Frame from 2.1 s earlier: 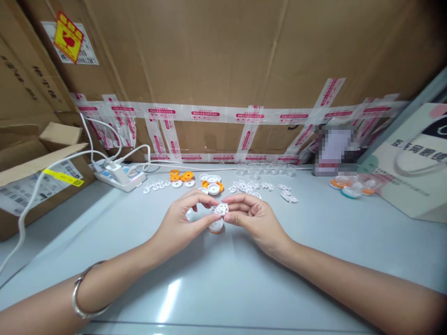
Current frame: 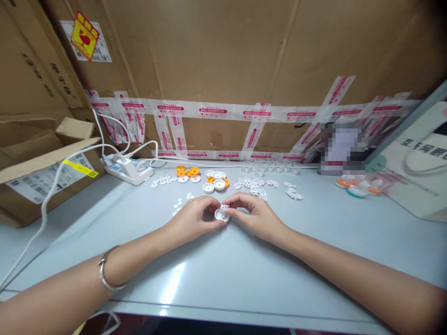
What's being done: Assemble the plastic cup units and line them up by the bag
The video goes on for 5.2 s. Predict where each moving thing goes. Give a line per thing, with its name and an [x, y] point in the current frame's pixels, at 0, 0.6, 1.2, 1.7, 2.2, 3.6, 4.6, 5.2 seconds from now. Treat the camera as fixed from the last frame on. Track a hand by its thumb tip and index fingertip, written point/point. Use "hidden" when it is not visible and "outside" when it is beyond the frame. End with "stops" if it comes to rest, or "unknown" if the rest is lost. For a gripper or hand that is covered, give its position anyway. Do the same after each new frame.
orange and white round cap: [221, 216] [222, 216] [222, 217] [219, 208] [221, 202] [226, 211] [225, 207] [227, 219]
white perforated basket holder: [224, 207] [221, 210] [222, 210] [219, 200] [222, 195] [226, 203] [225, 198] [228, 207]
clear plastic cup: hidden hidden hidden [262, 172] [259, 171] [227, 199] [226, 195] [228, 204]
left hand: [225, 220]/[225, 214] [225, 221]/[225, 213] [227, 226]/[226, 210] [226, 216]/[222, 204] [224, 207]/[225, 195] [230, 216]/[230, 202] [227, 211]/[230, 205] [230, 230]/[235, 202]
right hand: [225, 210]/[222, 208] [224, 213]/[222, 215] [226, 213]/[224, 212] [264, 164]/[263, 162] [259, 170]/[259, 170] [231, 200]/[226, 192] [226, 215]/[223, 190] [231, 224]/[223, 195]

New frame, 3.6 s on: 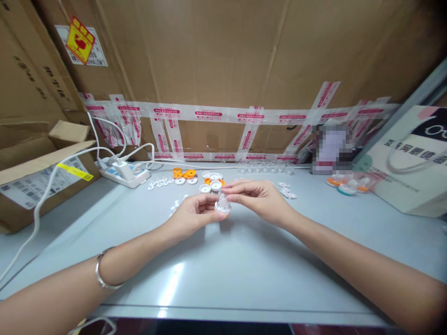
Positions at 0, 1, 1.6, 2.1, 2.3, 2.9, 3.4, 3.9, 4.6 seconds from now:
orange and white round cap: [222, 210] [221, 207] [223, 218] [223, 221] [223, 211] [219, 212] [221, 217] [222, 211] [241, 188]
white perforated basket holder: [222, 203] [221, 198] [224, 206] [224, 211] [228, 201] [226, 203] [225, 209] [224, 199] [246, 181]
clear plastic cup: [223, 199] [222, 195] [224, 203] [225, 208] [229, 198] [227, 201] [226, 206] [224, 196] [247, 178]
left hand: [226, 215]/[226, 202] [223, 211]/[226, 205] [227, 228]/[231, 202] [228, 231]/[231, 212] [228, 216]/[230, 203] [224, 213]/[231, 210] [224, 220]/[231, 220] [225, 213]/[229, 210] [224, 215]/[225, 196]
right hand: [227, 199]/[222, 192] [222, 214]/[219, 190] [227, 223]/[219, 195] [226, 227]/[219, 201] [229, 215]/[228, 189] [231, 201]/[235, 199] [230, 211]/[235, 206] [222, 220]/[218, 188] [245, 189]/[245, 174]

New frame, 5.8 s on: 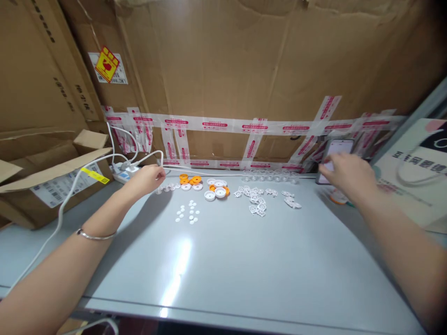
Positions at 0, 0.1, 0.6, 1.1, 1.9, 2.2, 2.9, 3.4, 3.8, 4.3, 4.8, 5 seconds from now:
white round gear housing: [186, 186] [186, 186] [186, 186] [186, 186] [186, 186] [186, 186] [188, 185] [224, 213] [226, 215] [226, 216] [223, 217] [223, 218]
white plastic gear: hidden [167, 186] hidden hidden hidden hidden [232, 231] hidden hidden hidden hidden hidden
white plastic gear: hidden hidden hidden hidden hidden hidden hidden hidden [160, 190] [160, 190] [165, 197] [167, 199]
left hand: [164, 179]/[165, 181] [166, 184]/[166, 185] [205, 201]/[208, 202] [251, 223]/[257, 221] [255, 233]/[256, 232] unknown
right hand: [317, 169]/[324, 168] [306, 164]/[309, 164] [273, 179]/[272, 180] [192, 246]/[189, 217] [164, 288]/[170, 256] [210, 248]/[195, 224] [239, 233]/[242, 225] [222, 225]/[229, 213] [227, 227]/[224, 213] [225, 223]/[222, 214] [229, 223]/[224, 211] [231, 222]/[225, 212]

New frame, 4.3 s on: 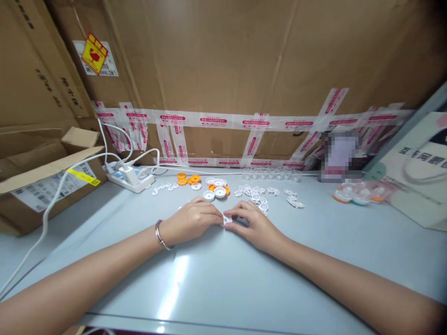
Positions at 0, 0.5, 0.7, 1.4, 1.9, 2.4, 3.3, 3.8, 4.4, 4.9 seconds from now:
white plastic gear: [154, 192] [160, 199] [162, 201] [162, 205] [169, 206] [176, 207] [222, 220] stops
left hand: [216, 217]/[224, 223] [163, 204]/[164, 206] [164, 206]/[164, 208] [163, 209]/[163, 212] [164, 210]/[164, 213] [176, 209]/[177, 210] [222, 220]/[220, 222] [224, 221]/[220, 222] [222, 220]/[223, 223] [214, 218]/[221, 219]

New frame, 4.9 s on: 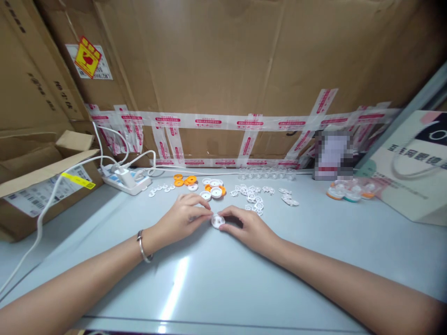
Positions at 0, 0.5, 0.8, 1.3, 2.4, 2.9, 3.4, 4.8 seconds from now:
tiny white gear: hidden hidden hidden hidden hidden [186, 206] [187, 201] [218, 217]
left hand: [210, 218]/[217, 219] [210, 226]/[222, 223] [209, 225]/[223, 222] [208, 226]/[223, 220] [186, 197]/[192, 194] [184, 203]/[188, 207] [184, 201]/[188, 203] [211, 223]/[218, 224]
right hand: [221, 227]/[217, 219] [222, 223]/[215, 220] [222, 225]/[214, 220] [223, 225]/[213, 221] [240, 210]/[233, 209] [242, 206]/[244, 216] [226, 230]/[217, 210] [224, 227]/[220, 213]

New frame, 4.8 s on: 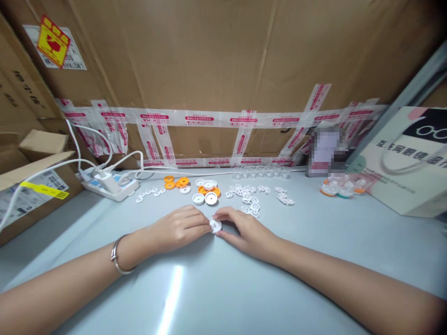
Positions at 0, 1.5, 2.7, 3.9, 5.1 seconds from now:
tiny white gear: hidden [180, 217] [218, 220] [213, 225] hidden
left hand: [205, 231]/[212, 231] [180, 218]/[182, 217] [215, 223]/[217, 225] [215, 231]/[215, 224] [191, 192]/[199, 195]
right hand: [219, 234]/[214, 219] [219, 235]/[210, 221] [225, 225]/[216, 220] [222, 230]/[216, 231] [222, 225]/[216, 225]

